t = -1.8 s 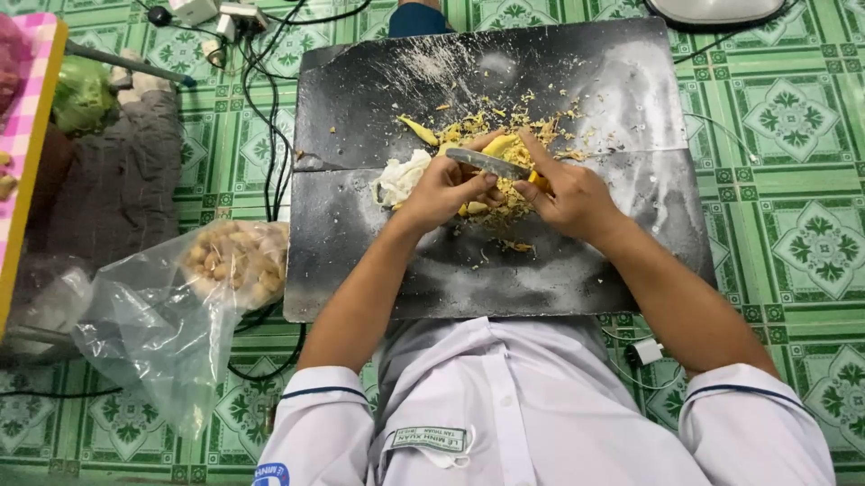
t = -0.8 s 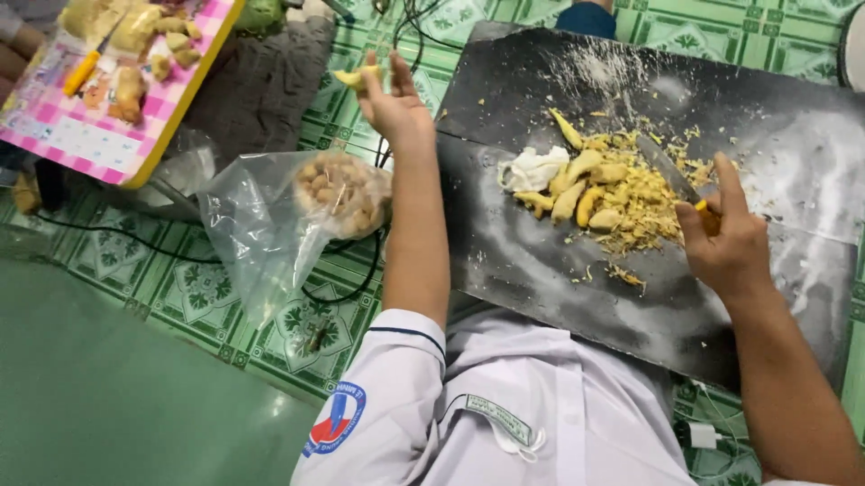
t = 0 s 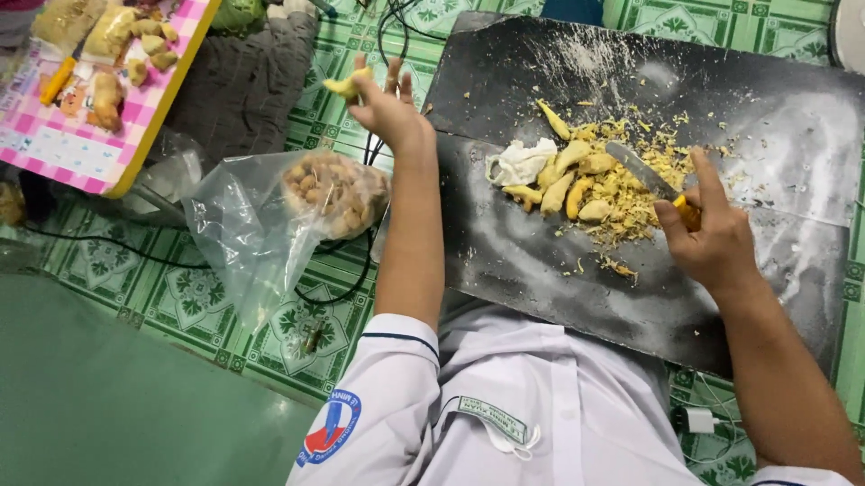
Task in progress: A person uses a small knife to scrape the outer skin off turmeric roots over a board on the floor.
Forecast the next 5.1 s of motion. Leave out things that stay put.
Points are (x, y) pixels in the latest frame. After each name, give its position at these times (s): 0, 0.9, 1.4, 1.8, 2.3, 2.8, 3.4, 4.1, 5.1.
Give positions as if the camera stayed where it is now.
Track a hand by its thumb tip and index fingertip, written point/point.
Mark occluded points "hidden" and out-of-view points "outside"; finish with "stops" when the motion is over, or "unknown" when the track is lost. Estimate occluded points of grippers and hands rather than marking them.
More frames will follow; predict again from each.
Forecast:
small knife with yellow handle: (655, 182) (637, 186) (651, 179) (667, 169) (666, 168) (664, 167) (660, 172) (661, 170) (676, 165)
curved yellow turmeric root: (347, 85) (639, 169) (650, 170) (647, 179) (643, 183) (644, 181) (640, 181) (641, 180) (635, 166)
left hand: (354, 76)/(352, 72) (650, 187)/(671, 139) (644, 197)/(665, 156) (657, 201)/(664, 163) (649, 207)/(650, 168) (652, 202)/(635, 195) (648, 203)/(647, 172) (646, 198)/(646, 179) (646, 199)/(641, 162)
right hand: (659, 202)/(699, 151) (674, 197)/(717, 141) (655, 201)/(678, 151) (678, 193)/(685, 149) (674, 195)/(681, 155) (673, 198)/(685, 150) (682, 192)/(685, 149) (675, 196)/(681, 150) (688, 198)/(698, 147)

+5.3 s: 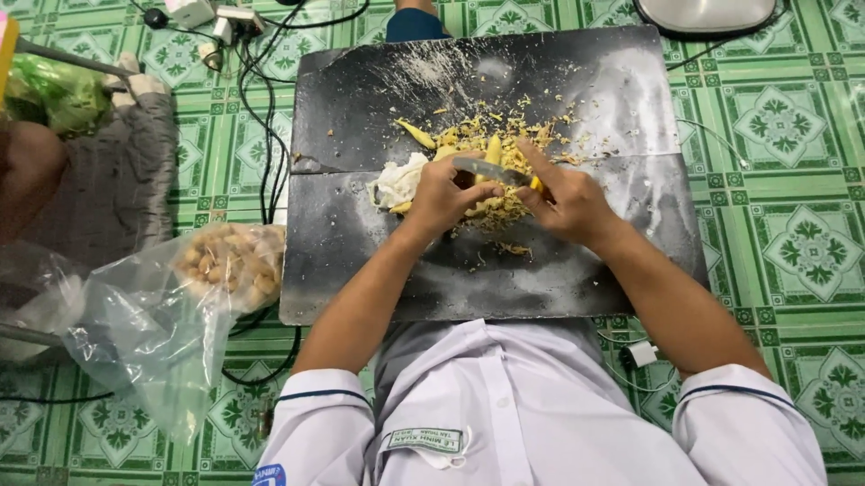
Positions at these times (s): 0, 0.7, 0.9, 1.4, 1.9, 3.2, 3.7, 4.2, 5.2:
small knife with yellow handle: (508, 175) (501, 170) (502, 168) (506, 166) (509, 157) (506, 174) stops
left hand: (497, 184)/(482, 155) (503, 179)/(490, 178) (502, 179)/(489, 174) (504, 175)/(496, 160) (503, 173)/(498, 157) (496, 187)/(509, 174) (496, 186)/(495, 183) (497, 188)/(482, 199) (499, 189)/(496, 179)
right hand: (518, 191)/(517, 141) (518, 187)/(510, 143) (521, 183)/(509, 142) (523, 182)/(510, 142) (526, 176)/(516, 144) (516, 188)/(516, 135) stops

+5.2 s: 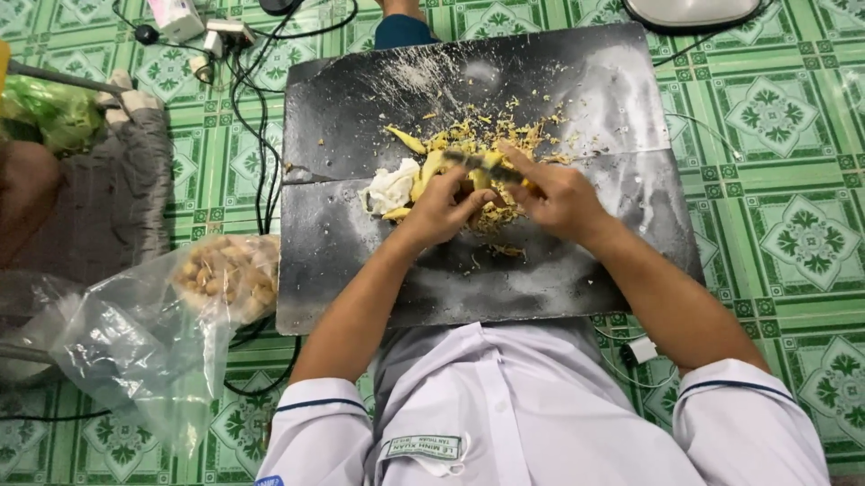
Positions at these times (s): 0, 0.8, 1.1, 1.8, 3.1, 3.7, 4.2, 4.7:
small knife with yellow handle: (496, 170) (495, 165) (496, 157) (498, 134) (492, 136) (494, 138) (505, 148) (505, 152)
curved yellow turmeric root: (481, 173) (479, 174) (481, 172) (476, 166) (475, 158) (452, 143) (481, 162) (459, 144)
left hand: (488, 190)/(486, 180) (492, 187)/(481, 195) (494, 189)/(492, 156) (481, 183)/(483, 152) (477, 171)/(477, 139) (457, 153)/(452, 121) (475, 176)/(482, 146) (457, 159)/(457, 132)
right hand: (507, 188)/(501, 145) (508, 183)/(500, 141) (516, 175)/(504, 143) (520, 164)/(509, 127) (517, 169)/(501, 133) (516, 172)/(497, 135) (517, 169)/(518, 117) (516, 173)/(518, 119)

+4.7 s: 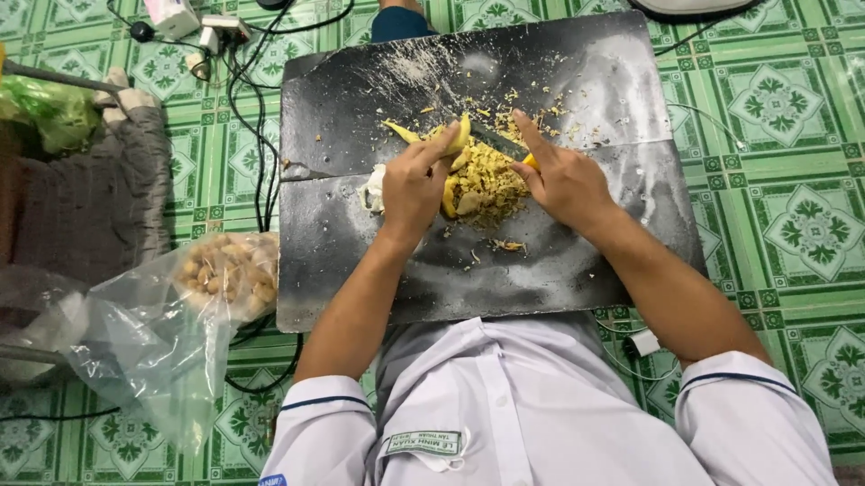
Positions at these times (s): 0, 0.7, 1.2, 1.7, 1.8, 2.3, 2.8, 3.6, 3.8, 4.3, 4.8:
small knife with yellow handle: (506, 146) (506, 147) (503, 146) (495, 144) (496, 144) (505, 134) (502, 148) (493, 166) (490, 169) (489, 158) (492, 166)
curved yellow turmeric root: (458, 138) (456, 138) (479, 152) (493, 170) (490, 166) (480, 160) (448, 147) (476, 156) (476, 158) (470, 166) (478, 156)
left hand: (457, 154)/(456, 126) (456, 155)/(456, 128) (469, 165)/(478, 140) (479, 183)/(494, 160) (478, 179)/(493, 155) (470, 171)/(483, 150) (452, 150)/(457, 136) (478, 179)/(471, 133) (478, 178)/(476, 142) (482, 176)/(483, 160) (476, 176)/(476, 143)
right hand: (516, 166)/(518, 112) (517, 166)/(523, 108) (514, 167)/(520, 109) (517, 170)/(522, 108) (513, 171)/(523, 109) (524, 158)/(535, 100) (515, 164)/(528, 108) (498, 187)/(499, 128) stops

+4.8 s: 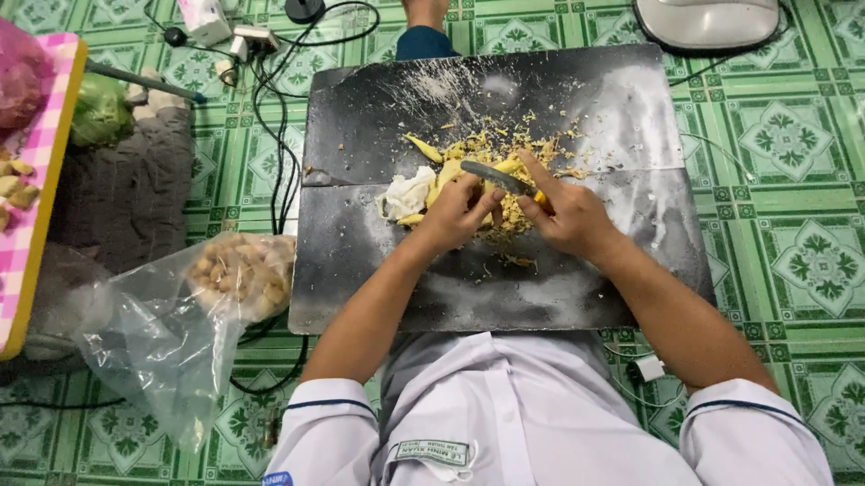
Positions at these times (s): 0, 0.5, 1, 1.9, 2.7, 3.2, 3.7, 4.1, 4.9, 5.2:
small knife with yellow handle: (512, 184) (511, 181) (507, 174) (509, 186) (520, 168) (515, 177) (542, 138) (535, 154) (515, 187) (516, 177)
left hand: (495, 192)/(496, 161) (500, 191)/(504, 179) (499, 186)/(507, 167) (496, 199)/(504, 176) (507, 197)/(515, 161) (495, 189)/(502, 156) (498, 183)/(502, 156) (495, 181)/(508, 161) (490, 175)/(500, 158) (490, 183)/(497, 167)
right hand: (520, 200)/(520, 150) (517, 200)/(515, 153) (523, 197)/(513, 158) (519, 202)/(522, 153) (534, 189)/(522, 154) (525, 195)/(523, 148) (557, 168)/(556, 126) (544, 177)/(533, 142) (523, 203)/(524, 155) (523, 195)/(526, 144)

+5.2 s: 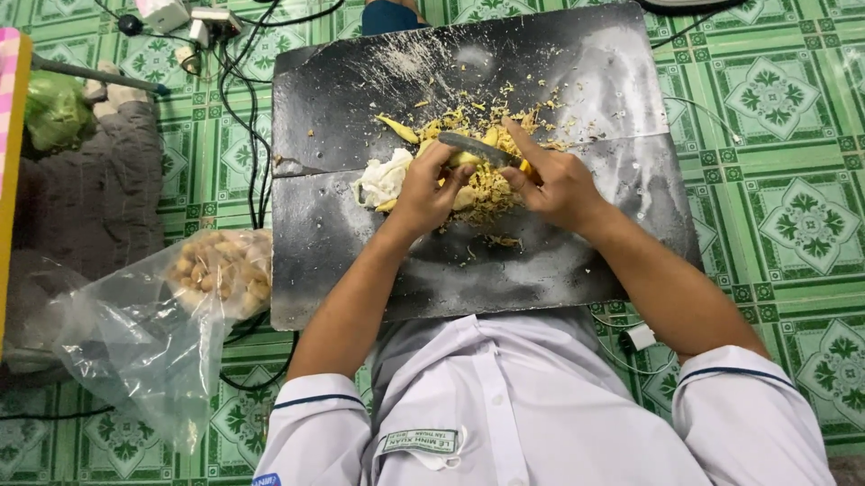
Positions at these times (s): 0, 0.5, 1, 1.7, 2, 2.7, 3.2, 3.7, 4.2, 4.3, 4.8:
small knife with yellow handle: (493, 154) (491, 157) (502, 137) (492, 146) (486, 153) (491, 140) (491, 149) (486, 152) (488, 144) (486, 143) (480, 134)
right hand: (502, 172)/(503, 118) (503, 169)/(509, 111) (509, 153)/(519, 97) (508, 164)/(499, 120) (503, 171)/(489, 127) (512, 164)/(495, 130) (511, 167)/(498, 129) (509, 170)/(494, 134) (511, 165)/(497, 131) stops

